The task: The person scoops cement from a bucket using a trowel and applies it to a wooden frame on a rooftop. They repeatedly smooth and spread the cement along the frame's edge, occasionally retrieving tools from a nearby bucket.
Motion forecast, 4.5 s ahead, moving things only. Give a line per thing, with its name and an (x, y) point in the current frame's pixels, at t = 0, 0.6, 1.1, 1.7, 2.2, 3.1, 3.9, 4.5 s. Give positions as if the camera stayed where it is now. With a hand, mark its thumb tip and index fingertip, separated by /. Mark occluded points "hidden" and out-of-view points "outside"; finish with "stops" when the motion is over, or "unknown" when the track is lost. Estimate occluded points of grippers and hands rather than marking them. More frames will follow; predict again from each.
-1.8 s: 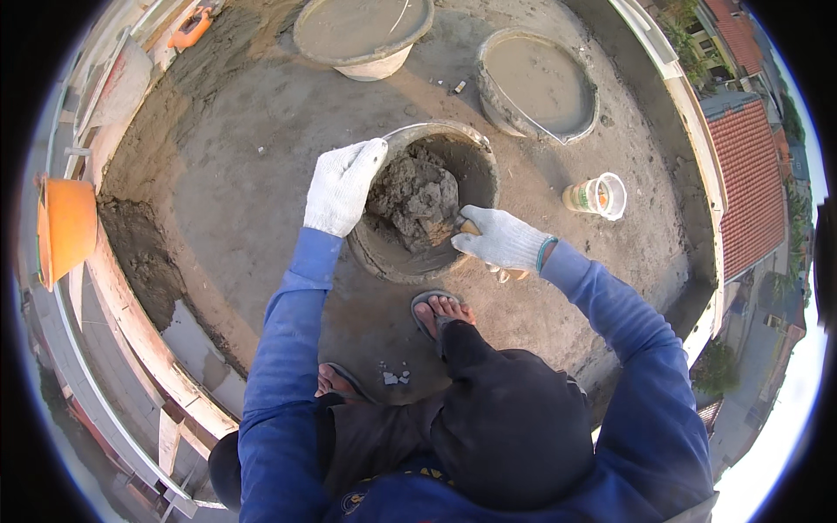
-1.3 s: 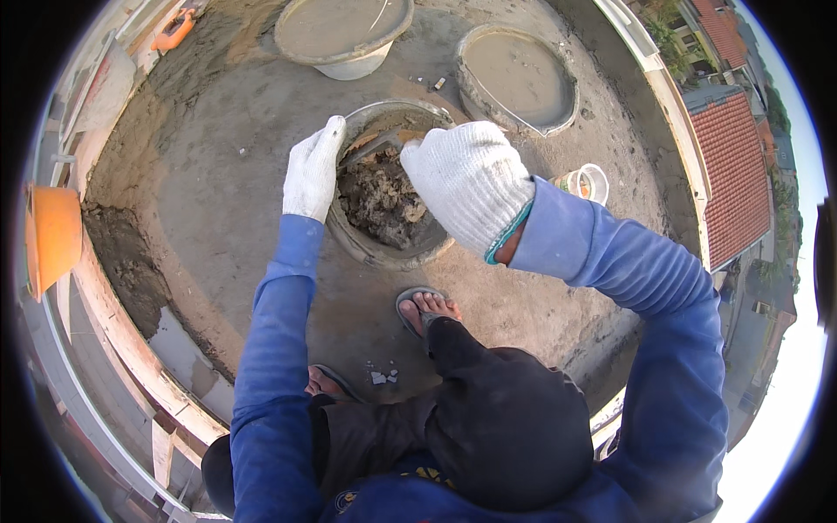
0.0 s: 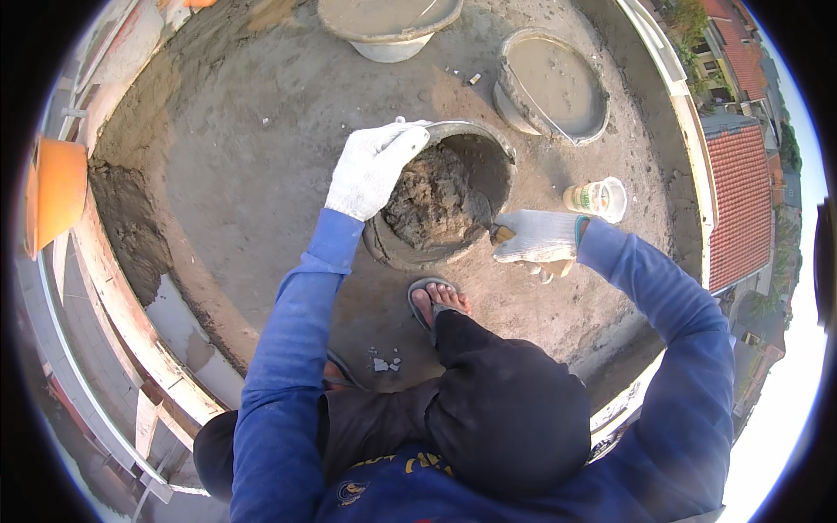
wooden-handled trowel: (481, 226) (425, 232) (501, 177) (502, 155) (497, 150) (440, 240) (471, 216) (475, 213)
grey bucket of thick mortar: (439, 195) (465, 166) (434, 173) (435, 178) (445, 182) (435, 186) (426, 184) (452, 189)
left hand: (418, 137)/(426, 132) (379, 134)/(382, 128) (398, 117)/(403, 115) (419, 119)/(422, 117) (428, 120)/(430, 119) (402, 130)/(410, 126) (411, 122)/(416, 120) (441, 136)/(443, 127)
right hand: (497, 257)/(501, 249) (446, 245)/(430, 248) (516, 223)/(526, 216) (517, 214)/(531, 200) (501, 205)/(515, 194) (448, 263)/(449, 264) (496, 246)/(511, 236) (483, 234)/(494, 240)

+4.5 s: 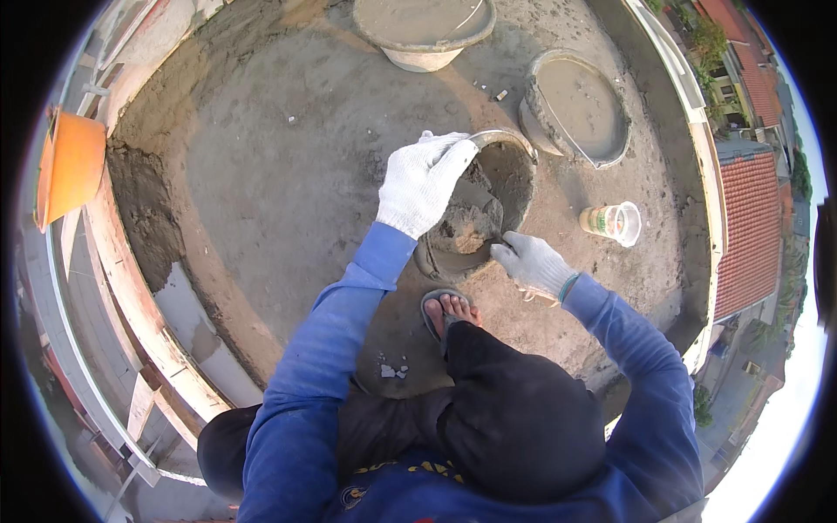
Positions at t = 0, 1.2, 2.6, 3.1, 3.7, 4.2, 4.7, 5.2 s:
wooden-handled trowel: (489, 228) (469, 238) (202, 287) (256, 242) (214, 284) (219, 308) (211, 257) (388, 202)
grey bucket of thick mortar: (477, 205) (446, 185) (411, 186) stops
left hand: (464, 151)/(466, 141) (394, 137)/(398, 135) (205, 362)/(167, 353) (203, 360)/(174, 351) (199, 361)/(174, 350) (200, 364)/(175, 354) (203, 354)/(176, 345) (196, 374)/(172, 360)
right hand: (496, 249)/(507, 255) (494, 266)/(501, 277) (217, 300)/(228, 301) (231, 275)/(246, 267) (224, 320)/(232, 320) (224, 317)/(232, 322) (224, 282)/(243, 280) (424, 269)/(453, 258)

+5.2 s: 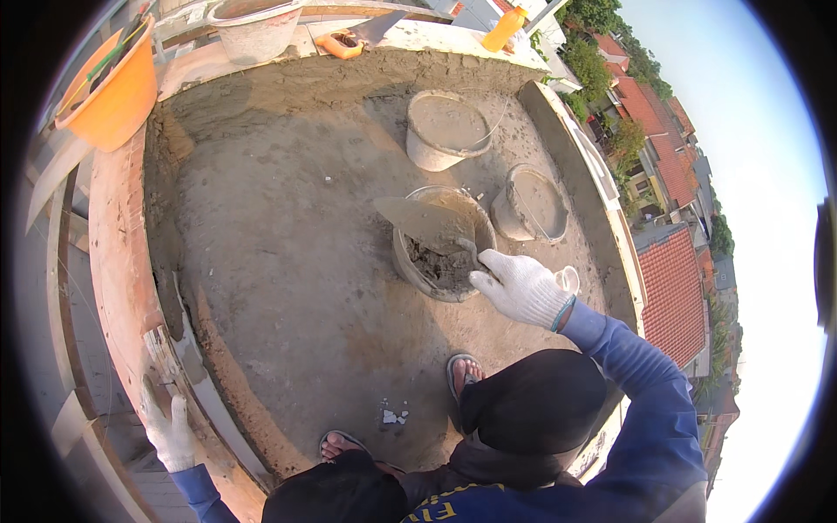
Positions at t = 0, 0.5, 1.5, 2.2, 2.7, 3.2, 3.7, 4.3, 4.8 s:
wooden-handled trowel: (451, 235) (498, 242) (478, 285) (275, 299) (278, 270) (216, 299) (191, 314) (295, 255) (219, 335)
left hand: (175, 399)/(144, 375) (344, 294)/(322, 278) (433, 252)/(421, 238) (158, 387)/(126, 376) (187, 406)/(150, 391) (187, 410)/(152, 393) (187, 409)/(153, 392) (187, 408)/(151, 390) (187, 416)/(151, 394)
right hand: (476, 278)/(487, 275) (519, 268)/(528, 265) (497, 300)/(500, 315) (308, 313)/(302, 325) (248, 301)/(261, 295) (218, 322)/(226, 341) (192, 334)/(200, 353) (286, 283)/(282, 290) (220, 384)/(230, 370)

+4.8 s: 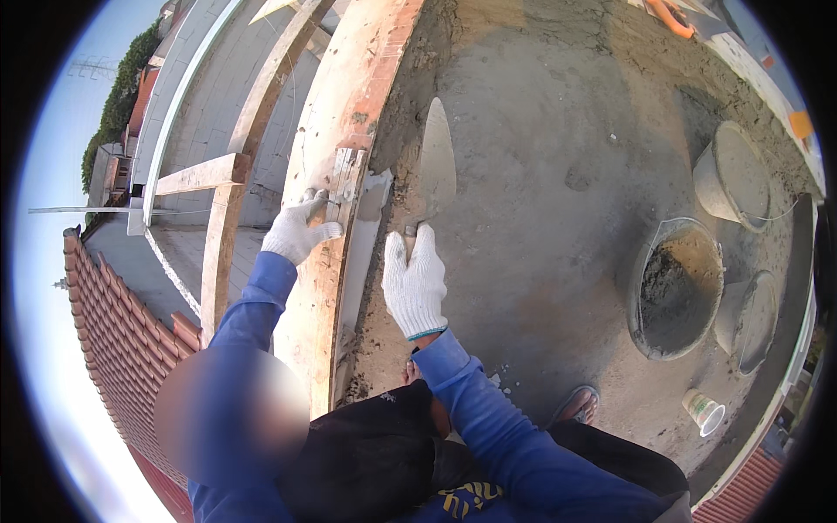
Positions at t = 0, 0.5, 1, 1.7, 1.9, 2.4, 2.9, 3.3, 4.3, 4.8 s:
wooden-handled trowel: (432, 196) (697, 160) (714, 332) (715, 340) (682, 370) (636, 366) (694, 362) (651, 375) (506, 256) (600, 276)
grey bucket of thick mortar: (675, 288) (675, 288) (675, 288) (697, 352) (694, 360) (683, 343) (696, 351) (700, 354) (681, 301) (681, 301)
left hand: (339, 234)/(321, 195) (351, 224)/(333, 187) (570, 230)/(538, 178) (692, 344)/(699, 305) (679, 356)/(695, 329) (672, 306)/(676, 276) (681, 330)/(685, 293) (685, 346)/(691, 308) (341, 269)/(323, 243) (346, 292)/(333, 238)
right hand: (396, 235)/(415, 231) (695, 218)/(706, 221) (703, 373)/(708, 374) (695, 369)/(702, 366) (667, 386)/(672, 385) (631, 383)/(623, 385) (675, 394)/(676, 399) (649, 394)/(635, 407) (515, 279)/(505, 288) (538, 263)/(553, 268)

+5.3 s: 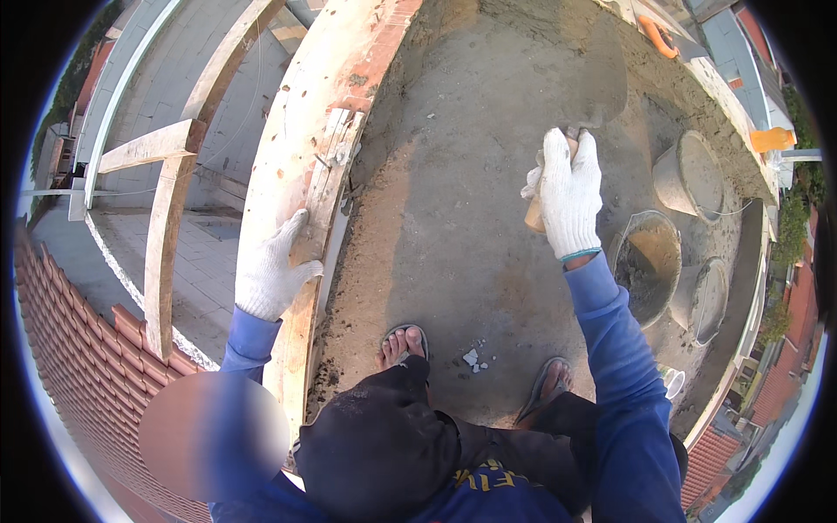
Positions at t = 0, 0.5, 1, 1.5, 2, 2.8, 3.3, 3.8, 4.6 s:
wooden-handled trowel: (586, 111) (689, 299) (640, 287) (651, 303) (638, 318) (630, 312) (616, 325) (634, 327) (601, 248)
grey bucket of thick mortar: (645, 269) (645, 269) (662, 287) (668, 299) (673, 323) (654, 291) (668, 317) (646, 281) (627, 255)
left hand: (312, 271)/(297, 215) (515, 278)/(493, 240) (641, 247)/(631, 234) (662, 277)/(659, 254) (659, 320)/(662, 297) (635, 242)/(630, 227) (646, 312)/(657, 293) (620, 243)/(606, 230) (385, 315)/(362, 297)
right hand: (545, 137)/(549, 144) (680, 334)/(682, 332) (644, 317)/(651, 317) (638, 333)/(649, 330) (629, 338)/(631, 338) (616, 345)/(621, 343) (614, 345)/(608, 347) (641, 354)/(626, 361) (603, 272)/(590, 275)

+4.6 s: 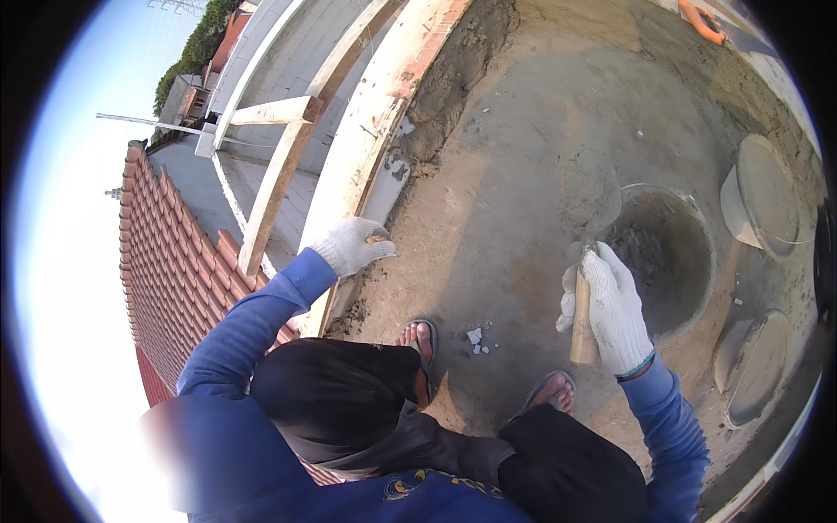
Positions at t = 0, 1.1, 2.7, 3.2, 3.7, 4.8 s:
wooden-handled trowel: (588, 229) (558, 229) (435, 164) (444, 208) (567, 136) (689, 319)
left hand: (391, 254)/(385, 240) (330, 269)/(346, 226) (332, 269)/(347, 227) (331, 268)/(346, 226) (332, 269)/(347, 227) (291, 110)/(279, 51)
right hand: (585, 255)/(575, 260) (501, 207)/(512, 219) (415, 190)/(431, 192) (433, 229)/(434, 235) (524, 136)/(554, 147) (662, 367)/(675, 358)

